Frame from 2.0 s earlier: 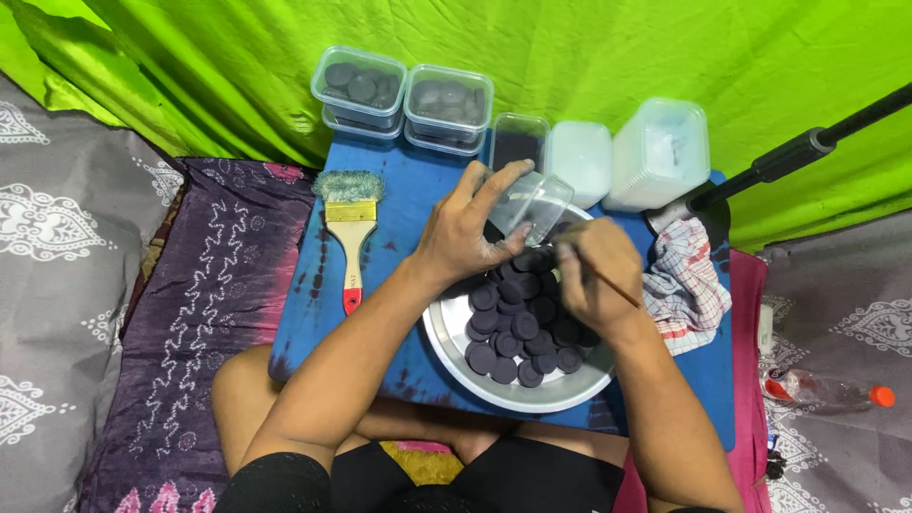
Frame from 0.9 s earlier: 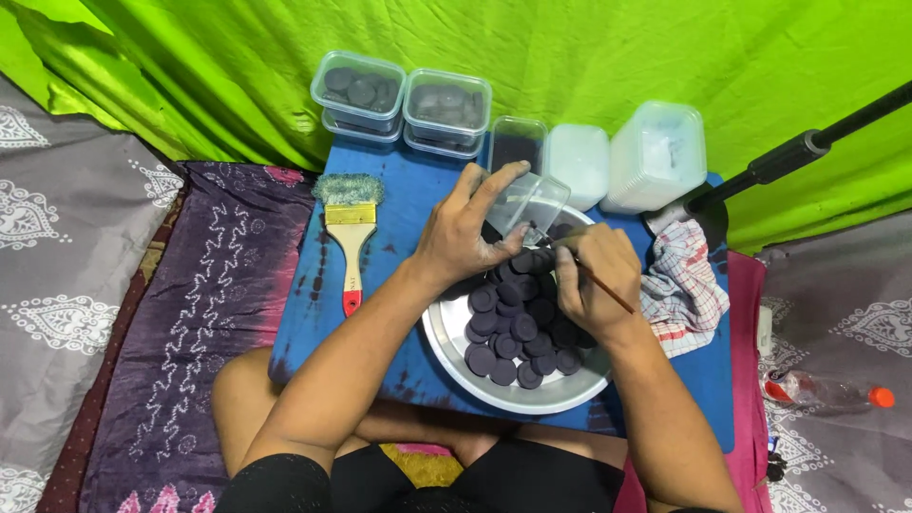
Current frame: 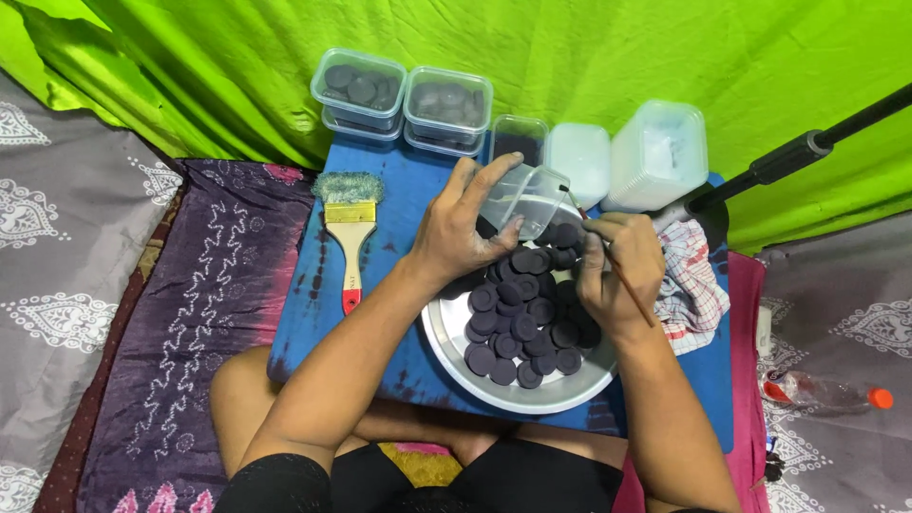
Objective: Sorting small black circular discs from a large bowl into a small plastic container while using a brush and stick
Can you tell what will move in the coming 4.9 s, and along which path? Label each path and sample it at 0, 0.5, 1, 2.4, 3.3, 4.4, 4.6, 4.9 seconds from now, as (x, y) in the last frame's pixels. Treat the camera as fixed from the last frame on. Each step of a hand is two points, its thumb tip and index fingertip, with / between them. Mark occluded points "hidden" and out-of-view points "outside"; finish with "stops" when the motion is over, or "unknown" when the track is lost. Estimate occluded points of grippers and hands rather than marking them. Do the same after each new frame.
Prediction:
small clear empty plastic container: (526, 200) (528, 202) (535, 187) (544, 194) (548, 198) (571, 257) (543, 331) (487, 413)
thin brown-handled paintbrush: (607, 254) (597, 274) (596, 260) (612, 247) (589, 256) (637, 350) (563, 423) outside
left hand: (523, 219)/(518, 156) (525, 220)/(521, 158) (534, 220)/(515, 148) (515, 222)/(523, 160) (516, 210)/(541, 174) (515, 265)/(561, 257) (495, 342)/(526, 331) (458, 433)/(476, 417)
right hand: (592, 235)/(583, 224) (565, 247)/(557, 251) (570, 234)/(563, 224) (594, 231)/(586, 217) (572, 234)/(573, 234) (608, 326)/(606, 313) (532, 407)/(536, 392) (492, 484)/(490, 469)

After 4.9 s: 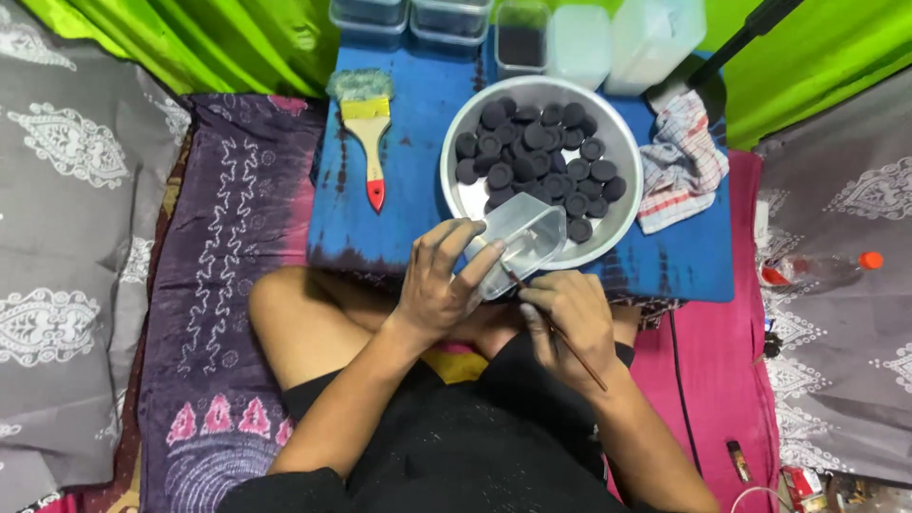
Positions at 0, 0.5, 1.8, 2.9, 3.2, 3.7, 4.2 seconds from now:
small clear empty plastic container: (516, 244) (482, 246) (410, 238) stops
thin brown-handled paintbrush: (559, 332) (563, 296) (446, 282) (472, 277) (479, 282) (473, 302) (468, 270)
left hand: (491, 267)/(507, 244) (463, 266)/(465, 243) (411, 281)/(388, 237) (410, 270)/(402, 246) stops
right hand: (524, 302)/(521, 294) (544, 281)/(537, 265) (430, 275)/(430, 269) (450, 264)/(450, 262) (450, 267)/(448, 264) (445, 286)/(447, 283) (449, 261)/(452, 260)

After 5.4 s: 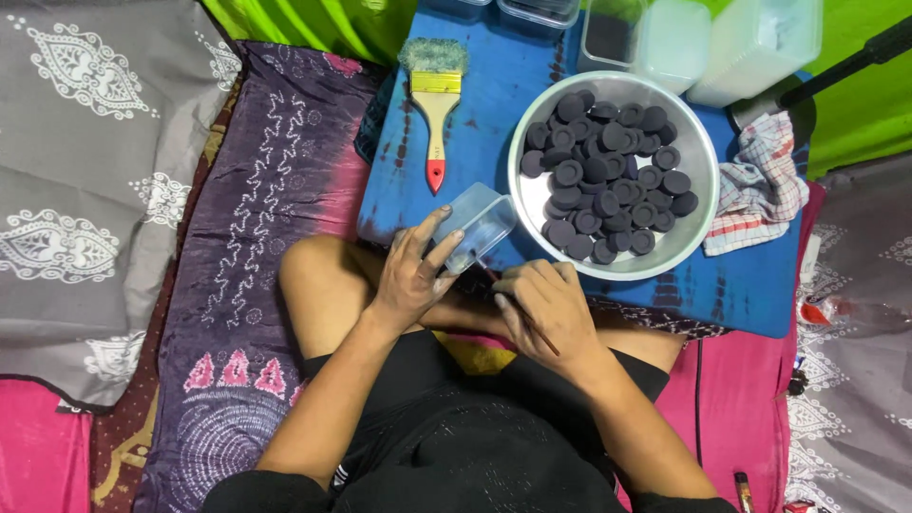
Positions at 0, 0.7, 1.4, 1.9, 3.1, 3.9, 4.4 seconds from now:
small clear empty plastic container: (473, 227) (475, 224) (472, 226) (471, 227) (460, 227) (453, 226) (446, 217)
thin brown-handled paintbrush: (513, 304) (510, 308) (536, 285) (503, 289) (516, 266) (493, 245) (475, 246)
left hand: (466, 264)/(464, 235) (463, 259)/(465, 234) (462, 259)/(464, 233) (462, 259)/(464, 233) (456, 256)/(429, 229) (451, 277)/(415, 188) (439, 240)/(426, 183)
right hand: (497, 294)/(493, 288) (493, 306)/(487, 297) (509, 265)/(504, 262) (475, 272)/(484, 270) (504, 261)/(496, 250) (482, 241)/(473, 233) (465, 248)/(468, 241)

